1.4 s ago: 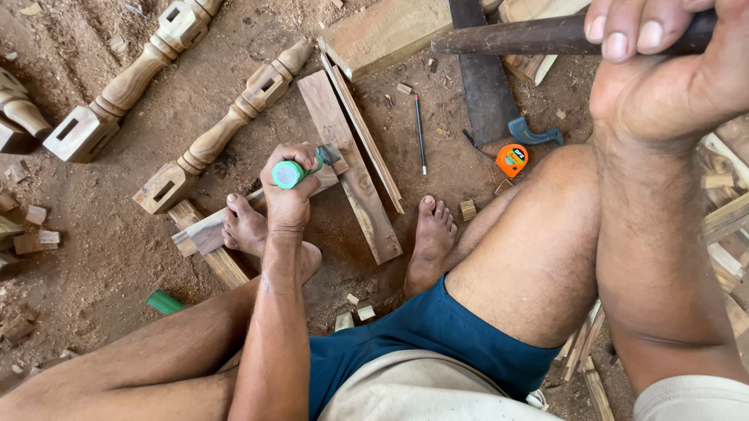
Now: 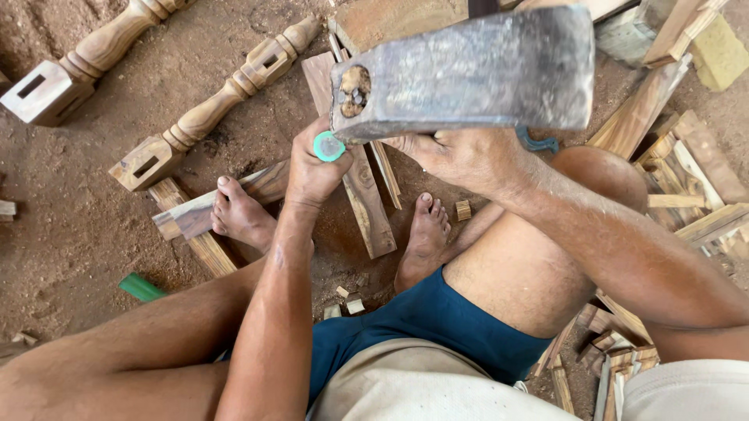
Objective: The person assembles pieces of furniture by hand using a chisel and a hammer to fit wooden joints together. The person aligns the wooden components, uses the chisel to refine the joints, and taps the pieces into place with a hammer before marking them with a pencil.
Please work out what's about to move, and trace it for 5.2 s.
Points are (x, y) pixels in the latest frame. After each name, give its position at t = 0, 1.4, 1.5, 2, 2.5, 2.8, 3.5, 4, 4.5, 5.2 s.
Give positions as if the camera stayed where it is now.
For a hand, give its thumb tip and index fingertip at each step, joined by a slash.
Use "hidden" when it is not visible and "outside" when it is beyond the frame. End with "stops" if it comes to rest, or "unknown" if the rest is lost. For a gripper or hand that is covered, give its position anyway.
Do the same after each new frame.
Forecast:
green-handled chisel: (330, 146) (323, 144) (326, 142) (320, 130) (320, 161) (320, 162) (316, 156) (325, 167) (325, 156) (311, 138)
axe-shaped hammer with dark handle: (462, 72) (410, 107) (394, 101) (615, 60) (648, 84) (646, 86) (480, 121) (383, 130) (377, 112) (564, 70)
left hand: (354, 150)/(351, 136) (350, 153)/(350, 136) (348, 153)/(347, 131) (342, 141)/(337, 125) (340, 171)/(338, 160) (341, 173)/(340, 161) (341, 170)/(338, 153) (348, 174)/(344, 156) (353, 168)/(349, 151) (335, 149)/(330, 131)
right hand: (391, 144)/(397, 113) (417, 105)/(407, 99) (407, 121)/(395, 104) (503, 23)/(498, 52) (517, 32)/(503, 63) (510, 33)/(500, 58) (381, 129)/(381, 100) (371, 142)/(370, 118) (395, 137)/(373, 112) (453, 74)/(452, 72)

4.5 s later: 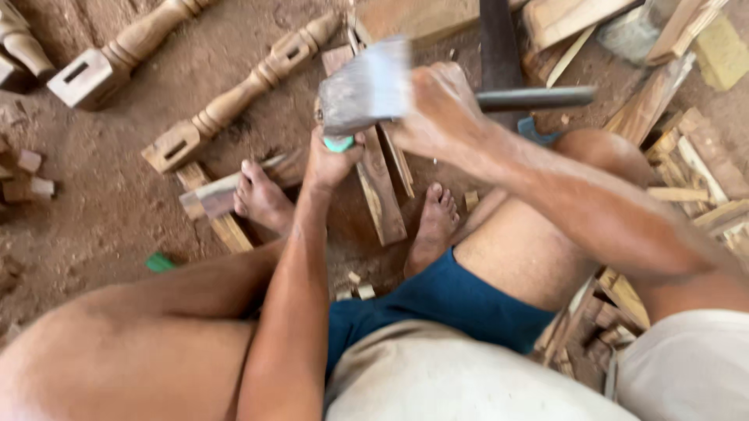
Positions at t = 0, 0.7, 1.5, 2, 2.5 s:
green-handled chisel: (338, 141) (325, 122) (432, 13) (340, 123) (338, 133)
axe-shaped hammer with dark handle: (392, 94) (579, 42) (593, 87) hidden hidden
left hand: (365, 154)/(362, 137) (349, 134)/(344, 115) (485, 38)/(470, 8) (359, 138)/(359, 120) (354, 153)/(354, 136)
right hand: (409, 118)/(388, 94) (469, 48)/(468, 48) (481, 41)/(480, 29) unknown

